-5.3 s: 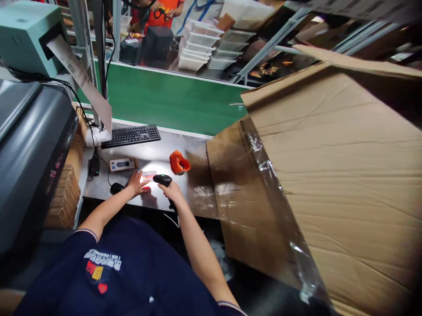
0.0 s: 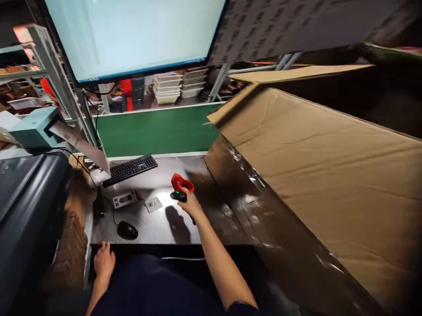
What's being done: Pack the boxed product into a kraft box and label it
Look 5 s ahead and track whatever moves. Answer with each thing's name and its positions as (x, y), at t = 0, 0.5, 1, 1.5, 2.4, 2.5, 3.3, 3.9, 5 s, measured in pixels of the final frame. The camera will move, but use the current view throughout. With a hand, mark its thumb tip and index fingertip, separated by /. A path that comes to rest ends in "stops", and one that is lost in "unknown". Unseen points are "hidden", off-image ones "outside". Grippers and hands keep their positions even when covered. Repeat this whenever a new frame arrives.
black handheld barcode scanner: (177, 201) (199, 223) (195, 216) stops
small white barcode slip: (154, 205) (154, 205) (154, 201) (166, 202) (158, 203) (155, 204) (152, 212) hidden (167, 190)
small product box with printed white front: (125, 200) (130, 198) (133, 199) (151, 207) (149, 212) (148, 212) (152, 210) (152, 212) (156, 202)
left hand: (109, 253)/(110, 242) (134, 204)/(130, 188) (137, 206)/(127, 193) (153, 216)/(148, 202) (149, 224)/(145, 202) (149, 224)/(146, 202) (152, 223)/(148, 203) (155, 222)/(153, 202) (164, 198)/(160, 189)

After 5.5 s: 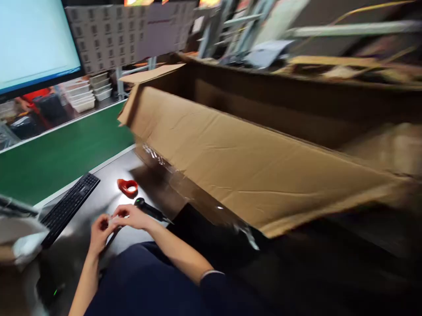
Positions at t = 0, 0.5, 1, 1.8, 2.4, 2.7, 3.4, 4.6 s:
small white barcode slip: (112, 220) (113, 221) (113, 222) (116, 227) (121, 215) (120, 215) (109, 232) hidden
small product box with printed white front: (109, 237) (109, 237) (109, 237) (109, 237) (111, 226) (107, 231) (109, 228) (111, 221)

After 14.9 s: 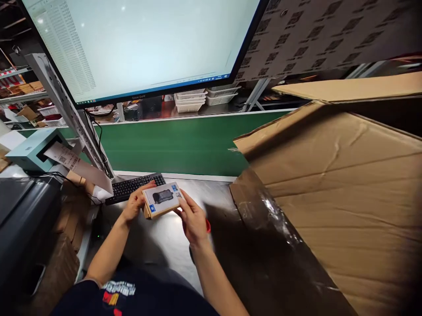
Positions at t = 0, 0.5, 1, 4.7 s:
small product box with printed white front: (162, 199) (158, 184) (161, 185) (158, 216)
left hand: (145, 198)/(154, 184) (141, 180)/(142, 182) (148, 186)/(145, 181) (149, 230)/(147, 216)
right hand: (176, 196)/(175, 189) (170, 190)/(174, 184) (172, 191)/(176, 184) (169, 225)/(162, 212)

